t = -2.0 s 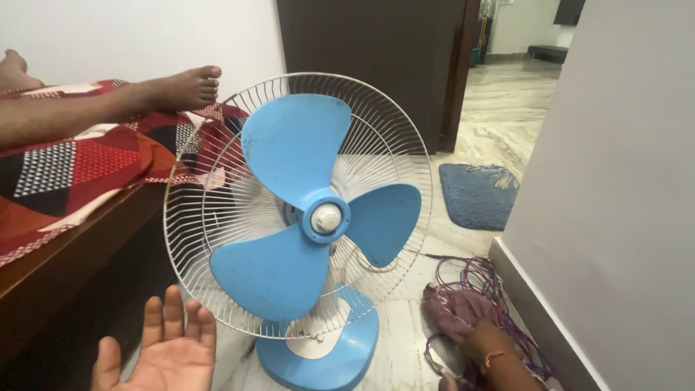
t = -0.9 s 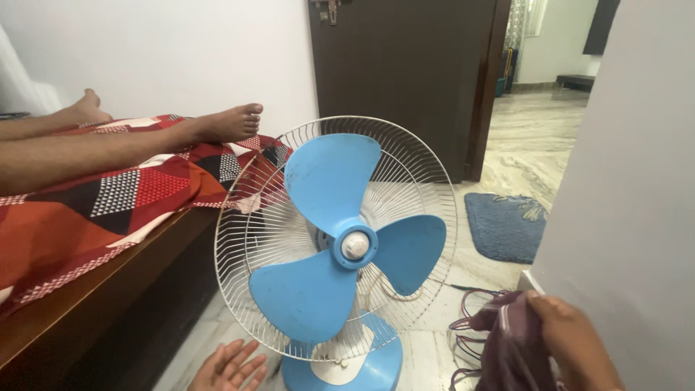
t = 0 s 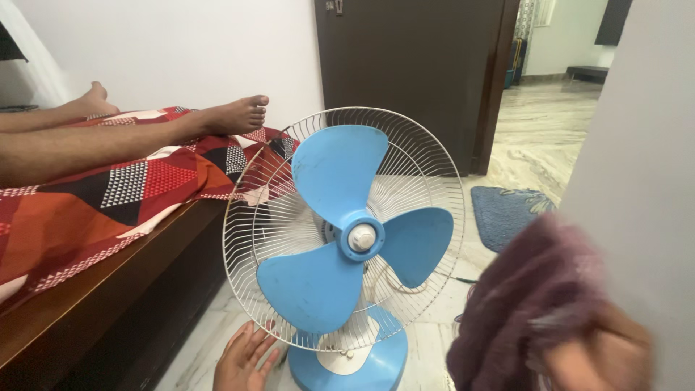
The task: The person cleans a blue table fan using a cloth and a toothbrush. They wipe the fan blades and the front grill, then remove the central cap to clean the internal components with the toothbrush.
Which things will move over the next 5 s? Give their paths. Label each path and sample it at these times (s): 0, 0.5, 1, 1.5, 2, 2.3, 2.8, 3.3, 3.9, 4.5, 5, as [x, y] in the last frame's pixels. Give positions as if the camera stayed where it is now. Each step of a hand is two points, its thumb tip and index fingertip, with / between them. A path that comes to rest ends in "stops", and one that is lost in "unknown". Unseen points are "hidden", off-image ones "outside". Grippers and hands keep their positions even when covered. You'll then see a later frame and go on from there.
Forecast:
maroon cloth: [527, 304] [492, 318] [494, 313] [475, 318] [466, 314] [452, 280] [410, 167] [384, 291] [389, 377] [407, 351] [415, 303]
left hand: [245, 327]/[254, 326] [262, 327]/[266, 317] [241, 323]/[242, 303] [270, 330]/[253, 305] [284, 328]/[264, 305] [276, 323]/[259, 304] [280, 318]/[261, 299] [282, 323]/[272, 301] [282, 317]/[286, 304] [273, 317]/[284, 303] [271, 323]/[289, 325]
right hand: [564, 289]/[556, 238] [558, 276]/[506, 255] [522, 278]/[508, 245] [437, 227]/[427, 201] [433, 258]/[423, 235] [433, 250]/[424, 229] [341, 111]/[331, 93] [319, 270]/[319, 233] [363, 381]/[375, 374] [417, 308]/[397, 294] [446, 275]/[445, 250]

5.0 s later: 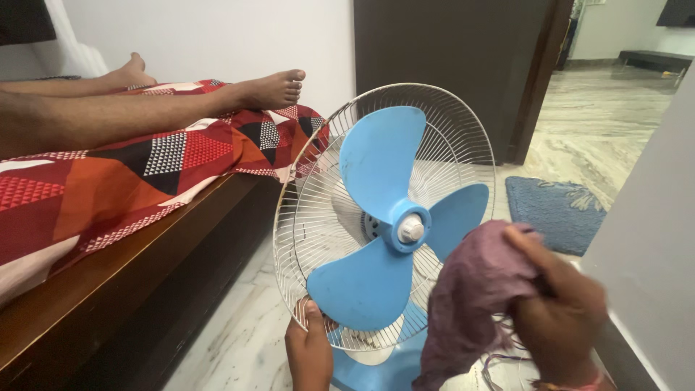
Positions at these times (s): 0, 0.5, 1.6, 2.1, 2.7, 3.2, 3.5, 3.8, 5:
maroon cloth: [476, 293] [369, 300] [367, 304] [364, 312] [369, 313] [374, 309] [373, 309] [370, 311] [361, 296]
left hand: [310, 302]/[326, 305] [308, 305]/[325, 292] [310, 308]/[325, 290] [310, 308]/[325, 287] [315, 310]/[324, 289] [315, 312]/[330, 294] [313, 314]/[324, 296] [311, 314]/[321, 296] [316, 312]/[328, 294]
right hand: [513, 266]/[515, 238] [383, 295]/[373, 252] [355, 321]/[354, 283] [349, 340]/[345, 304] [371, 319]/[375, 293] [377, 315]/[381, 293] [374, 321]/[377, 295] [369, 330]/[372, 303] [359, 296]/[362, 264]

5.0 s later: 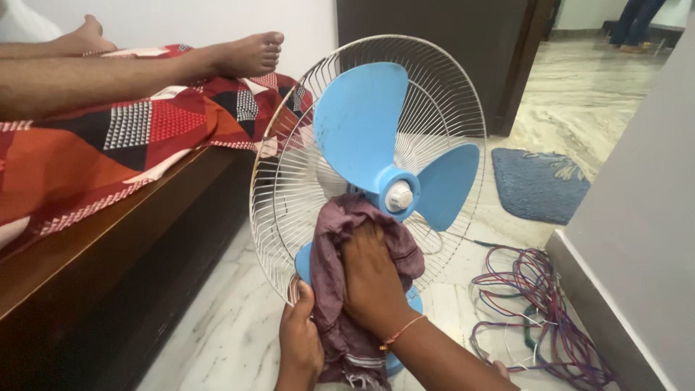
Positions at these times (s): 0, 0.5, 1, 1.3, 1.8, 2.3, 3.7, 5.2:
maroon cloth: [347, 266] [343, 277] [371, 282] [366, 288] [411, 277] [426, 263] [404, 266] [390, 272]
left hand: [301, 284]/[313, 266] [286, 273]/[257, 254] [334, 273]/[337, 256] [328, 269]/[329, 250] [327, 262]/[300, 234] [353, 288]/[342, 259] [313, 271]/[315, 267] [321, 293]/[320, 268]
right hand: [345, 266]/[347, 234] [332, 264]/[335, 220] [342, 266]/[338, 242] [353, 276]/[343, 259] [451, 237]/[448, 219] [395, 265]/[407, 229] [397, 280]/[396, 243] [378, 300]/[364, 256]

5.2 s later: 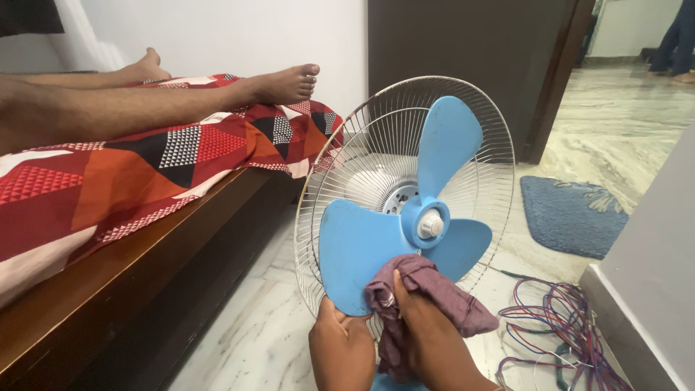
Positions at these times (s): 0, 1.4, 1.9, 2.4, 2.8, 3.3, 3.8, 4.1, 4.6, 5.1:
maroon cloth: [421, 299] [418, 299] [422, 295] [414, 303] [406, 310] [401, 321] [406, 313] [410, 303] [414, 302] [402, 314]
left hand: [354, 316]/[352, 291] [357, 316]/[320, 263] [357, 311]/[308, 266] [338, 306]/[305, 266] [336, 316]/[304, 263] [342, 307]/[307, 252] [342, 313]/[308, 256] [341, 305]/[307, 250] [341, 308]/[307, 251] [338, 308]/[301, 252]
right hand: [408, 327]/[396, 281] [408, 326]/[399, 274] [415, 318]/[412, 269] [399, 320]/[400, 275] [384, 330]/[379, 286] [371, 346]/[359, 305] [387, 349]/[374, 301] [404, 338]/[397, 286] [404, 329]/[402, 279] [377, 337]/[367, 290]

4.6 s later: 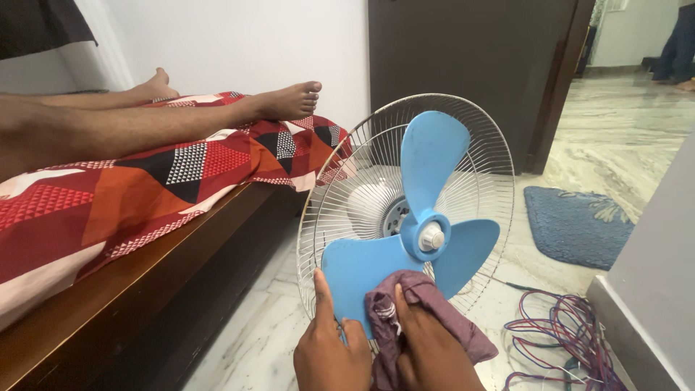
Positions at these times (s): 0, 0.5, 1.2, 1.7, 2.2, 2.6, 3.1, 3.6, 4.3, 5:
maroon cloth: [419, 314] [407, 327] [405, 337] [406, 329] [420, 307] [416, 310] [406, 336] [425, 314] [433, 315] [470, 295]
left hand: [346, 321]/[311, 264] [343, 320]/[306, 265] [348, 316]/[306, 267] [348, 318]/[307, 264] [347, 317]/[305, 266] [347, 319]/[305, 268] [347, 331]/[307, 276] [382, 346]/[327, 307] [408, 384]/[385, 343] [375, 338]/[357, 340]
right hand: [410, 342]/[406, 291] [382, 350]/[372, 303] [370, 348]/[356, 304] [377, 344]/[368, 298] [406, 319]/[418, 273] [402, 323]/[410, 276] [375, 345]/[374, 298] [409, 336]/[412, 286] [406, 347]/[400, 293] [462, 307]/[471, 258]

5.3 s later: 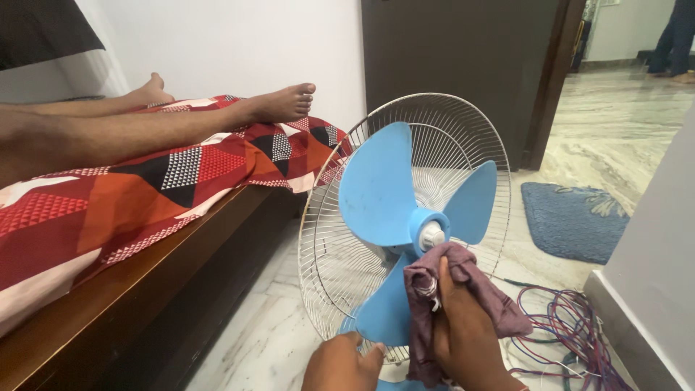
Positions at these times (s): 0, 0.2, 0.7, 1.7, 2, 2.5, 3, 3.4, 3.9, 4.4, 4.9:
maroon cloth: [456, 299] [457, 298] [424, 315] [421, 307] [418, 313] [426, 315] [424, 313] hidden hidden hidden hidden
left hand: [379, 347]/[356, 340] [384, 345]/[369, 342] [367, 312]/[333, 263] [371, 319]/[315, 267] [368, 313]/[327, 270] [377, 326]/[362, 324] [339, 308]/[298, 271] [330, 306]/[327, 290] [332, 308]/[326, 291] [334, 312]/[331, 301] [331, 312]/[329, 300]
right hand: [445, 310]/[445, 263] [449, 309]/[452, 263] [416, 335]/[401, 294] [416, 330]/[406, 277] [412, 332]/[401, 280] [420, 326]/[410, 273] [418, 327]/[406, 274] unknown

